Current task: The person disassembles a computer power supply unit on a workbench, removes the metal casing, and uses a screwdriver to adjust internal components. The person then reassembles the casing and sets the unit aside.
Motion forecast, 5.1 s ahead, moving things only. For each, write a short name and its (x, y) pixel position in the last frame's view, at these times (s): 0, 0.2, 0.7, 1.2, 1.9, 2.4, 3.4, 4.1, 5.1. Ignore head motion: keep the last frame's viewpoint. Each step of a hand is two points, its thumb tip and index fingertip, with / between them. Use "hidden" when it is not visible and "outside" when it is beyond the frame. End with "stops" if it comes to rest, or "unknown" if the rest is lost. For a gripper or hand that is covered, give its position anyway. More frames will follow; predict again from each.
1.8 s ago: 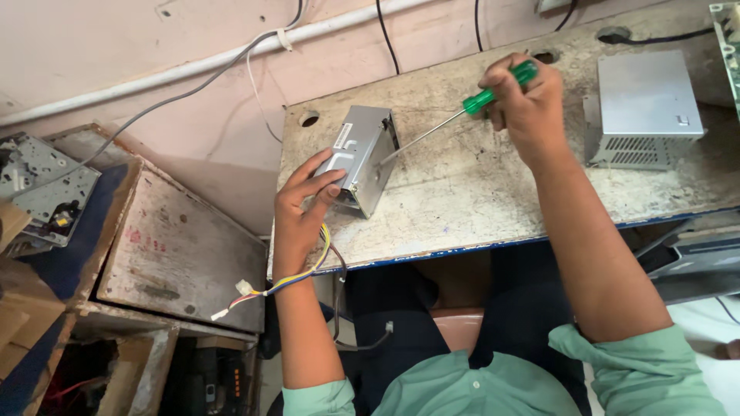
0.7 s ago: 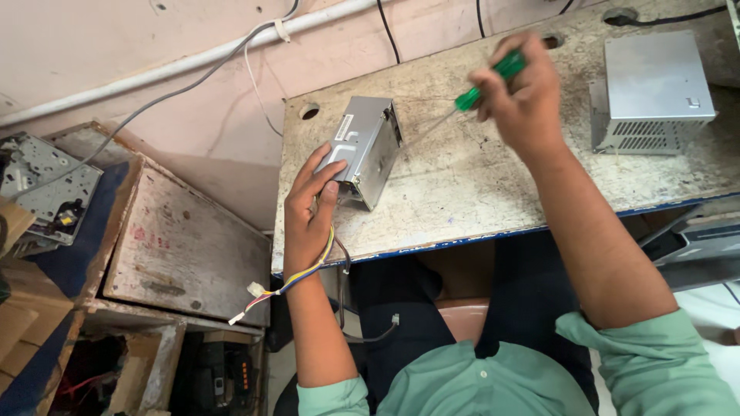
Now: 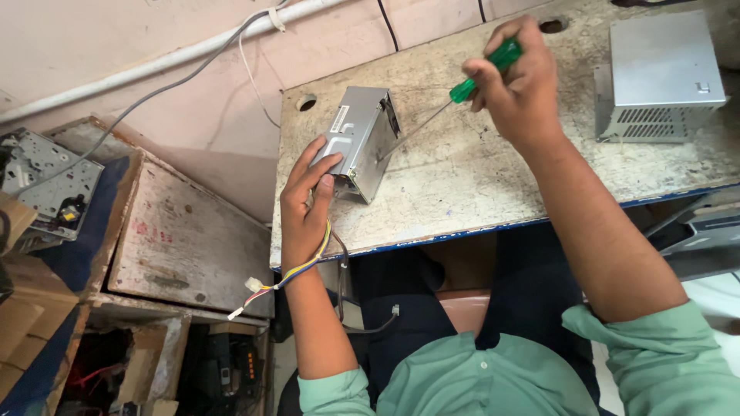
power supply unit with wires: (361, 142) (361, 142) (358, 142) (358, 143) (358, 144) (358, 146) (347, 166) (354, 160) (370, 152)
long green-handled screwdriver: (449, 102) (454, 95) (455, 90) (447, 99) (438, 111) (472, 202) (480, 232) (467, 220) (482, 211)
left hand: (331, 175)/(338, 157) (330, 174)/(337, 156) (326, 175)/(334, 158) (327, 176)/(333, 158) (329, 176)/(336, 157) (356, 191)/(354, 161) (383, 211)/(370, 178) (387, 194)/(380, 170) (400, 172)/(401, 165)
right hand: (473, 54)/(498, 50) (478, 49)/(501, 45) (475, 46)/(496, 45) (465, 56)/(488, 53) (463, 67)/(479, 58) (487, 217)/(538, 204) (486, 251)/(531, 262) (474, 242)/(493, 225) (488, 233)/(489, 210)

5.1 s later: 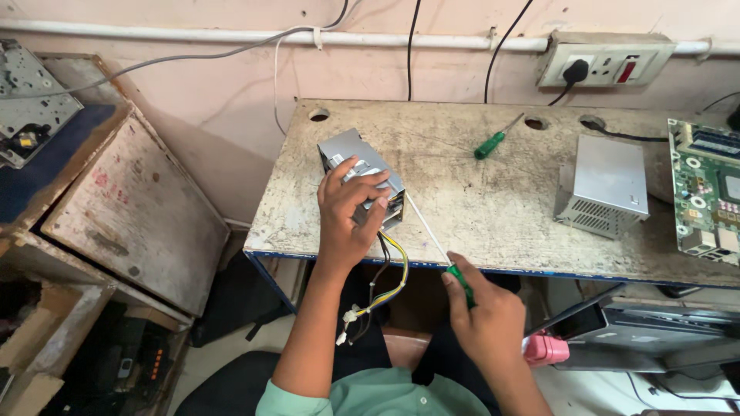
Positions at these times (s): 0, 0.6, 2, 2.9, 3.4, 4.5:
power supply unit with wires: (363, 176) (363, 175) (352, 179) (349, 180) (343, 183) (340, 181)
long green-handled screwdriver: (445, 258) (444, 264) (418, 267) (412, 268) (387, 275) (379, 311)
left hand: (385, 201)/(387, 196) (383, 203)/(384, 198) (367, 209)/(364, 205) (362, 210)/(359, 208) (342, 215)/(343, 211) (332, 213)/(338, 209)
right hand: (445, 279)/(451, 259) (445, 286)/(449, 261) (426, 301)/(426, 274) (421, 309)/(419, 279) (383, 323)/(387, 282) (357, 356)/(386, 382)

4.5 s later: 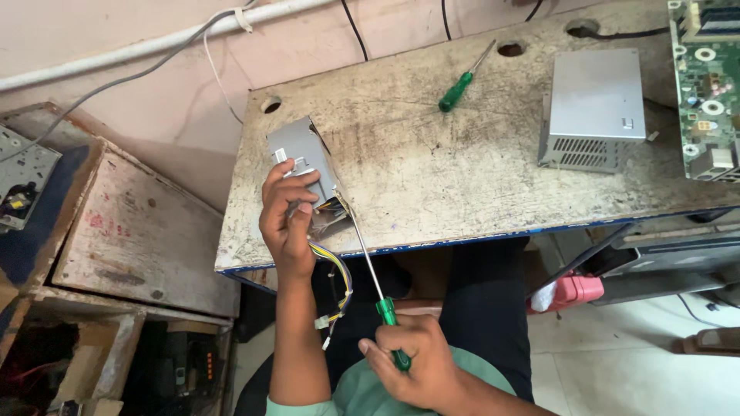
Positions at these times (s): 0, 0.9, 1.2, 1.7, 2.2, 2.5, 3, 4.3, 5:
power supply unit with wires: (309, 171) (322, 166) (324, 165) (322, 169) (321, 167) (320, 167) (320, 169) (319, 169) (335, 160)
long green-handled screwdriver: (379, 294) (397, 295) (417, 296) (414, 295) (412, 297) (411, 297) (412, 297) (396, 276) (430, 125)
left hand: (308, 207)/(314, 200) (332, 196)/(336, 189) (335, 195)/(339, 188) (332, 197)/(337, 190) (330, 196)/(336, 190) (329, 197)/(335, 191) (330, 196)/(335, 190) (322, 200)/(328, 194) (334, 188)/(300, 154)
right hand: (363, 343)/(397, 362) (399, 351)/(433, 359) (409, 346)/(438, 356) (407, 341)/(435, 355) (405, 345)/(433, 359) (404, 344)/(434, 358) (405, 345)/(435, 359) (387, 332)/(416, 340) (404, 165)/(431, 173)

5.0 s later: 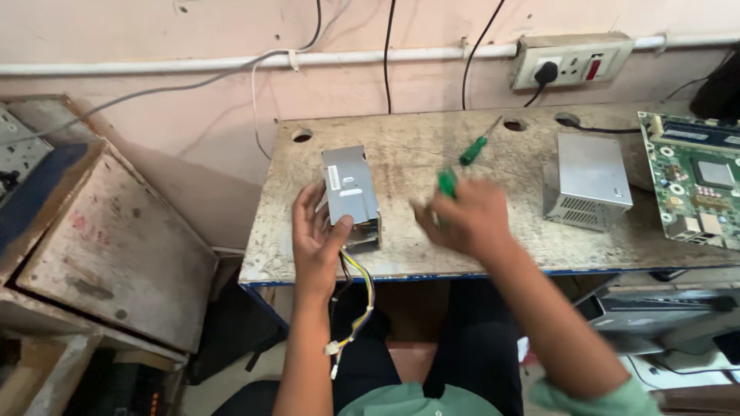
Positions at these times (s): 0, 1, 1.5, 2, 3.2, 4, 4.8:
power supply unit with wires: (350, 194) (365, 206) (366, 209) (366, 187) (368, 191) (390, 237) (387, 246)
long green-handled screwdriver: (445, 176) (458, 119) (446, 124) (447, 123) (529, 105) (543, 147) (439, 127)
left hand: (348, 219)/(316, 184) (445, 245)/(402, 205) (339, 209)/(315, 178) (341, 155)/(332, 162) (339, 162)/(335, 166) (357, 193)/(359, 215) (333, 231)/(335, 207)
right hand: (416, 207)/(441, 217) (436, 155)/(452, 159) (427, 146)/(442, 157) (435, 149)/(444, 145) (588, 110)/(547, 106) (616, 114)/(561, 129) (495, 121)/(500, 95)

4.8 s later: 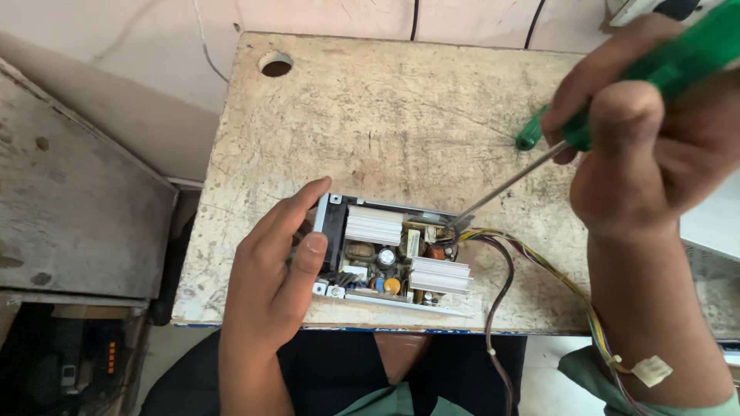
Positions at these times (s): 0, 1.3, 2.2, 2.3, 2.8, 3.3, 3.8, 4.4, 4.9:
power supply unit with wires: (393, 254) (392, 249) (387, 239) (388, 240) (390, 234) (390, 238) stops
long green-handled screwdriver: (563, 146) (537, 164) (589, 135) (534, 163) (528, 204) stops
short green-handled screwdriver: (535, 127) (535, 127) (535, 127) (536, 125) (538, 118) (578, 98) (509, 165) (498, 187) (502, 224)
left hand: (320, 233)/(322, 184) (330, 237)/(321, 178) (323, 223)/(320, 173) (326, 219)/(321, 168) (329, 210)/(323, 163) (329, 215)/(324, 168) (324, 222)/(319, 173) stops
right hand: (624, 111)/(638, 53) (529, 103)/outside (525, 74)/(538, 44) (486, 132)/(482, 94) (523, 123)/(517, 109) (618, 25)/outside (509, 109)/(547, 39) (492, 147)/(545, 56) (509, 181)/(516, 102)

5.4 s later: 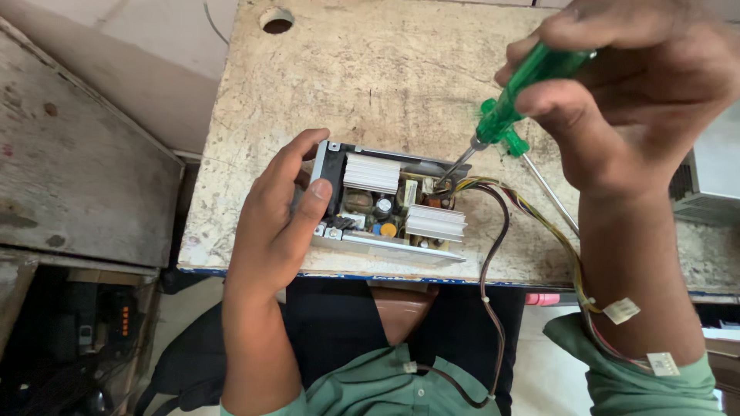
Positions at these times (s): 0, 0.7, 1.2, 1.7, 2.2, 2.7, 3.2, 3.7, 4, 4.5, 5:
power supply unit with wires: (388, 202) (391, 212) (391, 223) (394, 226) (391, 218) (389, 213) (392, 212) (392, 214) (392, 213) (392, 211) (378, 202)
short green-handled screwdriver: (493, 125) (521, 134) (521, 177) (539, 202) (495, 167) (487, 145) (505, 147) (510, 147) (504, 140) (495, 126) (584, 3)
left hand: (328, 183)/(321, 135) (329, 195)/(323, 142) (333, 220)/(321, 158) (338, 228)/(322, 161) (329, 214)/(318, 154) (331, 207)/(320, 147) (339, 209)/(326, 147) (338, 212)/(323, 148) (339, 212)/(324, 147) (338, 209)/(324, 147) (344, 214)/(313, 135)
right hand: (524, 89)/(542, 41) (591, 109)/(605, 41) (586, 180)/(580, 126) (572, 234)/(578, 175) (500, 201)/(508, 135) (483, 139)/(492, 72) (526, 151)/(546, 86) (568, 141)/(569, 78) (547, 150)/(566, 71) (543, 106)/(557, 22) (564, 28)/(583, 2)

